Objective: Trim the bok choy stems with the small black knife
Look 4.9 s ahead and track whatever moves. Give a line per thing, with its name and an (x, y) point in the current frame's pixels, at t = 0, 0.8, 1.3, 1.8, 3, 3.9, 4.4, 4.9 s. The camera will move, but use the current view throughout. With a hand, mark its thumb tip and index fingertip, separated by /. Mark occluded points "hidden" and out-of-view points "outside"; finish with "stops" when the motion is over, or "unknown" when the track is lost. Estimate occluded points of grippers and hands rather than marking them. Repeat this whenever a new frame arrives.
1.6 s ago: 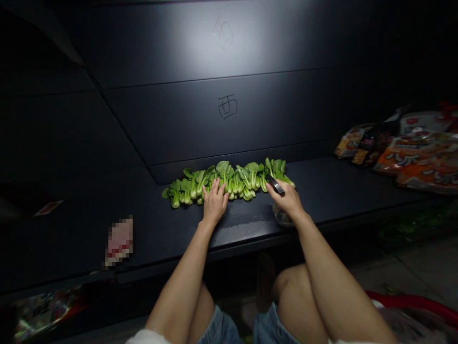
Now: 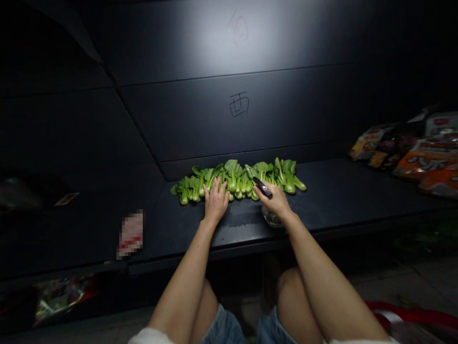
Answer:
clear spray bottle with black nozzle: (266, 190) (252, 195) (244, 196) (240, 197) (231, 197) (220, 200) (214, 201) (210, 203)
right hand: (254, 188)/(256, 192) (241, 193)/(244, 195) (235, 195)/(237, 196) (231, 196)/(234, 196) (222, 196)/(225, 196) (212, 199)/(215, 199) (206, 201)/(209, 200) (201, 203)/(204, 200)

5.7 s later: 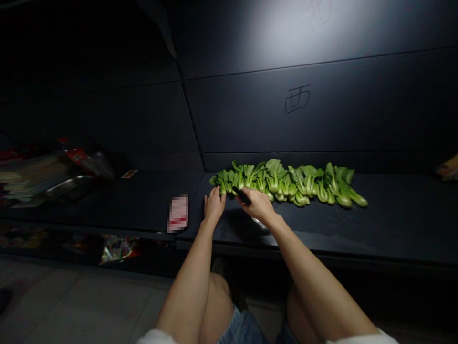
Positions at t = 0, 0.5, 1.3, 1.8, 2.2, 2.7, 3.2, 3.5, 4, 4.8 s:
clear spray bottle with black nozzle: (244, 199) (239, 201) (251, 198) (251, 199) (248, 202) (252, 201) (261, 198) (264, 197) (276, 197) (286, 198)
left hand: (223, 195)/(221, 186) (217, 198)/(220, 187) (235, 195)/(232, 187) (232, 193)/(227, 183) (229, 196)/(224, 186) (232, 194)/(226, 184) (235, 193)/(229, 183) (235, 192)/(230, 183) (239, 191)/(234, 182) (244, 190)/(238, 180)
right hand: (238, 198)/(240, 195) (234, 201)/(237, 198) (244, 197)/(244, 193) (244, 199)/(245, 193) (241, 202)/(243, 197) (247, 200)/(248, 195) (254, 197)/(255, 194) (257, 196)/(258, 195) (267, 194)/(268, 194) (278, 194)/(278, 193)

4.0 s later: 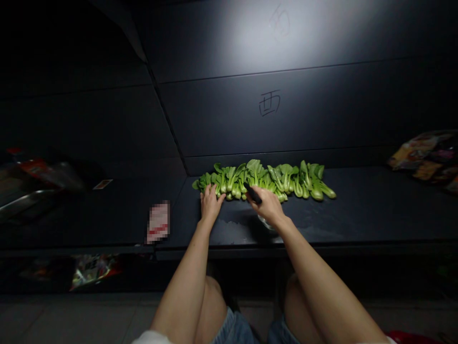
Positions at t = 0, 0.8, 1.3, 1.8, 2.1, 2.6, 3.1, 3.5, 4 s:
clear spray bottle with black nozzle: (255, 197) (265, 197) (270, 195) (276, 194) (280, 194) (288, 195) (293, 194) (298, 193) (308, 196)
left hand: (222, 194)/(217, 185) (226, 192)/(221, 183) (229, 192)/(223, 183) (233, 192)/(228, 182) (235, 191)/(230, 181) (238, 191)/(233, 181) (239, 192)/(234, 181) (240, 191)/(235, 181) (242, 189)/(238, 180)
right hand: (247, 195)/(249, 195) (257, 194)/(258, 193) (261, 192)/(262, 192) (267, 190)/(268, 191) (271, 190)/(271, 190) (279, 189)/(278, 191) (284, 189)/(284, 191) (289, 188)/(288, 191) (298, 189)/(300, 193)

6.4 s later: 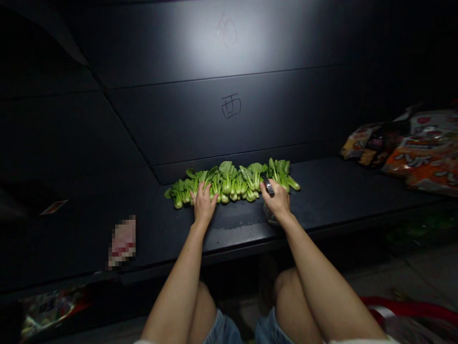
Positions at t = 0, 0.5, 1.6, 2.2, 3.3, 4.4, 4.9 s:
clear spray bottle with black nozzle: (270, 189) (262, 188) (238, 196) (229, 199) (213, 203) (204, 205) (200, 206)
left hand: (216, 193)/(211, 184) (211, 195)/(207, 185) (203, 197)/(198, 188) (200, 199)/(195, 189) (196, 202)/(191, 192) (193, 205)/(187, 195) (188, 206)/(182, 198)
right hand: (262, 184)/(263, 188) (253, 183)/(255, 186) (228, 194)/(230, 194) (220, 199)/(222, 197) (207, 204)/(209, 200) (197, 206)/(201, 202) (194, 206)/(198, 203)

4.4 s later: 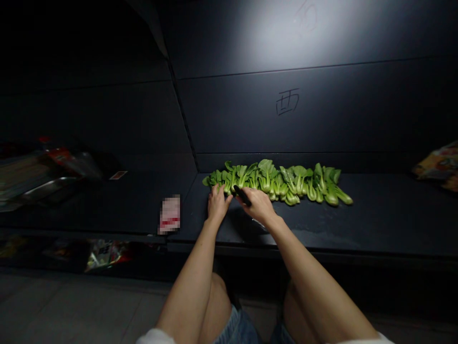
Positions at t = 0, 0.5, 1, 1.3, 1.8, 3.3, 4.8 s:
clear spray bottle with black nozzle: (244, 198) (240, 197) (235, 197) (234, 198) (231, 200) (258, 195) (277, 196)
left hand: (229, 195)/(225, 185) (224, 195)/(219, 186) (220, 197)/(214, 189) (220, 198)/(214, 189) (219, 198)/(215, 189) (226, 196)/(222, 187) (232, 194)/(226, 183)
right hand: (238, 197)/(240, 194) (235, 197)/(237, 194) (231, 197)/(233, 195) (229, 198)/(232, 195) (226, 200)/(229, 196) (251, 192)/(252, 190) (268, 191)/(269, 192)

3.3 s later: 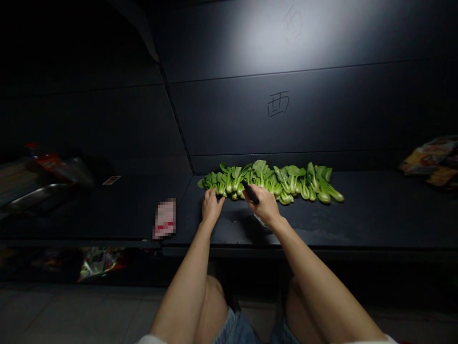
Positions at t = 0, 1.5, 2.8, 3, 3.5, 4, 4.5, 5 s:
clear spray bottle with black nozzle: (253, 196) (270, 196) (288, 195) (292, 195) (303, 194) (315, 194) (314, 194) (291, 194)
left hand: (222, 198)/(217, 188) (227, 195)/(221, 185) (238, 194)/(231, 182) (239, 193)/(233, 182) (240, 193)/(235, 181) (240, 193)/(235, 181) (240, 192)/(234, 181) (233, 192)/(227, 181)
right hand: (245, 193)/(246, 191) (262, 192)/(263, 192) (280, 191)/(281, 193) (285, 191)/(285, 193) (294, 189)/(295, 193) (308, 188)/(309, 191) (306, 188)/(307, 191) (282, 189)/(283, 192)

